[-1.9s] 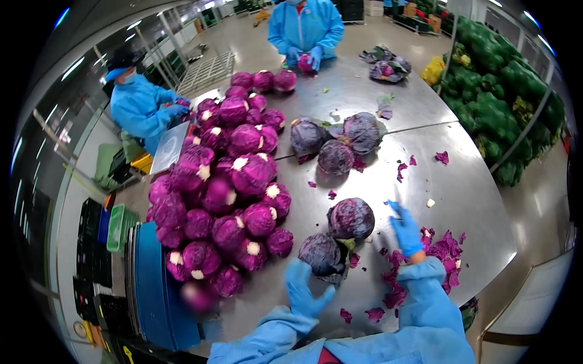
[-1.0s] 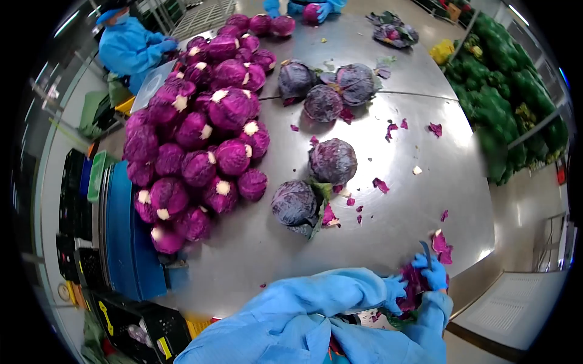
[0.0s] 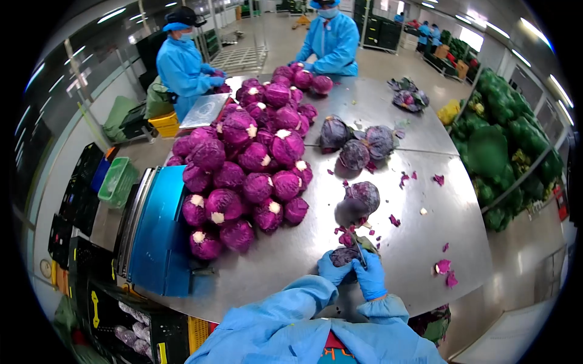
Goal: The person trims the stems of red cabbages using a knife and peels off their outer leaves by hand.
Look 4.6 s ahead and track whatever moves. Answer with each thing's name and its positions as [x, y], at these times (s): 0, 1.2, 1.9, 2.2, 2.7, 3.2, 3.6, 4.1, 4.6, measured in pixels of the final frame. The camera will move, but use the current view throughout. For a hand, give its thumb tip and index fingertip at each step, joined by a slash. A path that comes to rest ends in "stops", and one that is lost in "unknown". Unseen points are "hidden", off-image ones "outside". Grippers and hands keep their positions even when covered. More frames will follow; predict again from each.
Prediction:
red cabbage: [344, 261] [339, 266] [332, 262] [334, 267] [339, 279] [314, 268] [313, 270] [322, 270] [323, 269]
curved knife: [360, 252] [363, 265] [356, 257] [370, 252] [356, 245] [343, 238] [423, 269] [459, 307] [340, 276]
bunch of green and dark outer leaves: [366, 245] [378, 247] [378, 247] [388, 235] [385, 236] [381, 241] [433, 295] [437, 303] [440, 313]
left hand: [352, 265]/[336, 251] [351, 274]/[339, 252] [338, 277]/[331, 249] [342, 281]/[334, 252] [346, 293]/[341, 261] [326, 278]/[309, 252] [326, 280]/[313, 251] [333, 285]/[325, 251] [336, 283]/[323, 255]
right hand: [354, 262]/[361, 245] [350, 271]/[359, 260] [354, 280]/[352, 264] [362, 260]/[371, 247] [360, 260]/[362, 259] [355, 247]/[350, 234] [425, 276]/[428, 272] [447, 311]/[449, 308] [340, 286]/[340, 284]

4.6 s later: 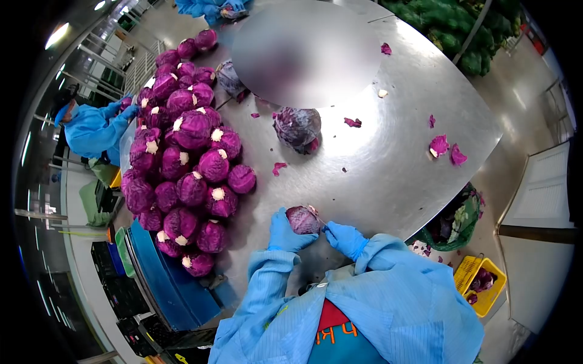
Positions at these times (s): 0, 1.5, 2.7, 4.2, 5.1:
red cabbage: [302, 222] [290, 224] [336, 202] [326, 210] [314, 209]
curved knife: [321, 221] hidden [335, 179] hidden hidden
left hand: [316, 235]/[288, 212] [302, 233]/[275, 214] [353, 213]/[317, 187] [344, 223]/[305, 197] [334, 215]/[292, 202]
right hand: [325, 233]/[327, 229] [421, 182]/[423, 169] [344, 187]/[344, 183] [342, 211]/[345, 195] [321, 199]/[320, 189]

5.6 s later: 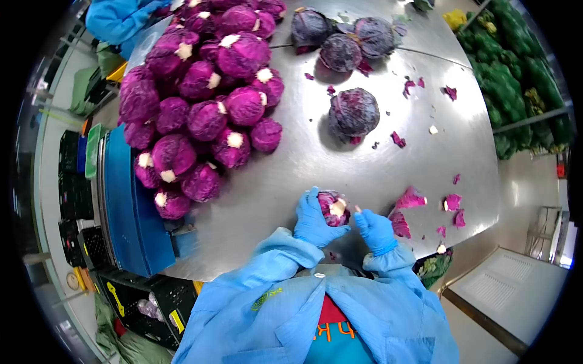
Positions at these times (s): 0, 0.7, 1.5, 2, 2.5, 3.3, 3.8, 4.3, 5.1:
red cabbage: [332, 209] [334, 205] [339, 210] [337, 209] [325, 214] [322, 210] [325, 209] [320, 213] [326, 219]
curved knife: [358, 210] [340, 198] [353, 190] [358, 183] [357, 190] [357, 202] [347, 202] hidden hidden
left hand: [345, 227]/[314, 191] [351, 221]/[313, 189] [353, 229]/[327, 189] [341, 233]/[331, 183] [326, 240]/[320, 188] [336, 230]/[312, 192] [337, 226]/[312, 185] [328, 234]/[306, 188] [334, 239]/[312, 188]
right hand: [355, 215]/[360, 216] [348, 208]/[358, 215] [349, 206]/[347, 192] [354, 203]/[353, 197] [377, 199]/[393, 177] [340, 221]/[347, 203] [340, 210]/[343, 203] [377, 194]/[378, 197] [366, 190]/[370, 191]

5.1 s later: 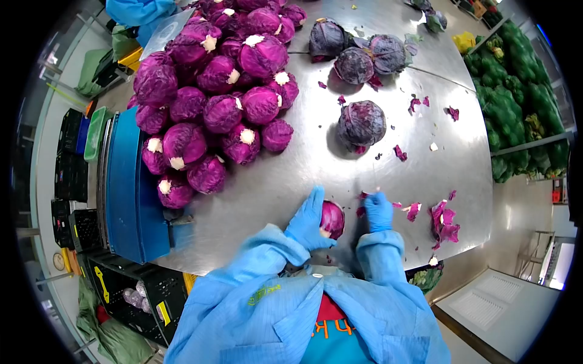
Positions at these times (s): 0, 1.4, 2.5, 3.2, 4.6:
red cabbage: [328, 220] [319, 225] [314, 205] [328, 198] [333, 200]
curved knife: hidden hidden [385, 232] [332, 198] [353, 195]
torn purple cabbage leaf: hidden [354, 199] [390, 186] stops
left hand: [334, 241]/[318, 190] [321, 248]/[309, 200] [312, 227]/[308, 183] [338, 220]/[313, 178] [343, 217]/[319, 183]
right hand: [367, 198]/[370, 199] [370, 198]/[373, 198] [394, 205]/[378, 220] [337, 211]/[342, 217] [341, 201]/[346, 184]

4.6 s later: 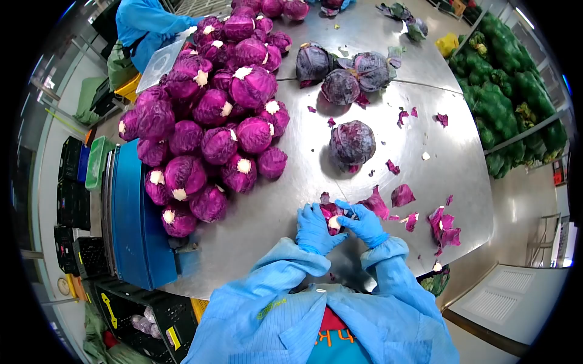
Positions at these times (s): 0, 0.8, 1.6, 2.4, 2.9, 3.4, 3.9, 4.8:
red cabbage: [330, 219] [340, 218] [341, 219] [322, 226] [331, 227] [326, 232] [321, 228] [326, 237]
curved knife: [349, 213] [339, 197] [349, 208] [347, 202] [345, 199] [387, 195] [344, 209] hidden
left hand: [341, 235]/[315, 205] [350, 233]/[334, 201] [351, 233]/[336, 200] [329, 244]/[317, 207] [341, 240]/[327, 204] [332, 250]/[325, 215] [331, 237]/[312, 207] [333, 256]/[319, 211]
right hand: [337, 220]/[341, 203] [348, 223]/[352, 216] [351, 219]/[349, 209] [406, 219]/[419, 208] [334, 222]/[338, 211] [379, 206]/[384, 203] [332, 226]/[331, 216] [342, 224]/[350, 209]

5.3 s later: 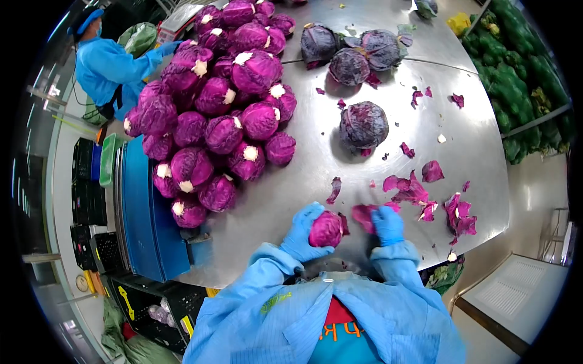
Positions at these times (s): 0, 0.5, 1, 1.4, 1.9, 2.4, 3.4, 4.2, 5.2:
red cabbage: [325, 229] [324, 225] [310, 226] [312, 222] [313, 222] [316, 208] [333, 213] [336, 214] [337, 208]
curved knife: hidden [346, 208] [338, 211] [331, 214] [322, 218] [327, 205] [337, 181] [342, 217] [341, 195]
purple cabbage leaf: [363, 217] [401, 222] [401, 222] hidden hidden hidden hidden hidden hidden
torn purple cabbage leaf: hidden [342, 218] [351, 218] [393, 208] [393, 208] hidden hidden hidden hidden
left hand: [332, 251]/[321, 208] [330, 246]/[314, 202] [314, 240]/[304, 204] [316, 228]/[311, 205] [319, 233]/[321, 209] [324, 218]/[305, 184] [333, 227]/[327, 186] [347, 231]/[328, 201] [346, 224]/[324, 192]
right hand: [373, 211]/[378, 212] [332, 222]/[334, 206] [368, 216]/[369, 208] [346, 226]/[344, 202] [332, 231]/[329, 218] [376, 208]/[380, 194] [341, 205]/[343, 199] [347, 232]/[352, 236] [346, 205]/[357, 208]

